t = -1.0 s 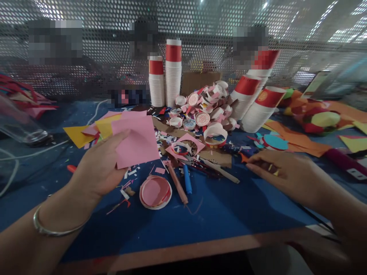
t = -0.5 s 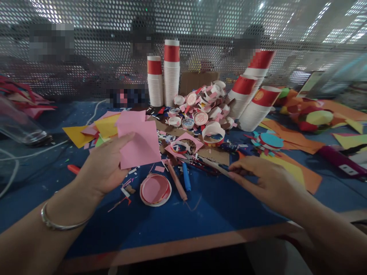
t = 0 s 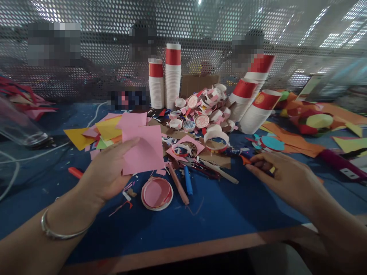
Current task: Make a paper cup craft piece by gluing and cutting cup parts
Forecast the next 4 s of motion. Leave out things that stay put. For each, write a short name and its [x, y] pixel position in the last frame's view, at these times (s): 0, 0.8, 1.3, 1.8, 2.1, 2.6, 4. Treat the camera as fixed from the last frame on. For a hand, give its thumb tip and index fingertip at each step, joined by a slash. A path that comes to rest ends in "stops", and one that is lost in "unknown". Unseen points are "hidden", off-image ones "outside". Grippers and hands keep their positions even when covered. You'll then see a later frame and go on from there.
pink paper square: [143, 150] [146, 152] [143, 151] [156, 162] [160, 162] [161, 165] [162, 167]
blue hot glue gun: [251, 157] [257, 159] [268, 167] [270, 150] [230, 149] [217, 160] [219, 168]
left hand: [139, 139]/[140, 132] [145, 140]/[145, 138] [145, 139]/[143, 134] [160, 151]/[158, 151] [157, 150]/[158, 150] [158, 150]/[162, 150] [162, 150]/[168, 152]
right hand: [248, 166]/[251, 165] [255, 164]/[257, 160] [271, 166]/[272, 169] [258, 158]/[264, 171] [214, 165]/[236, 182] [206, 170]/[202, 175] [211, 176]/[207, 176]

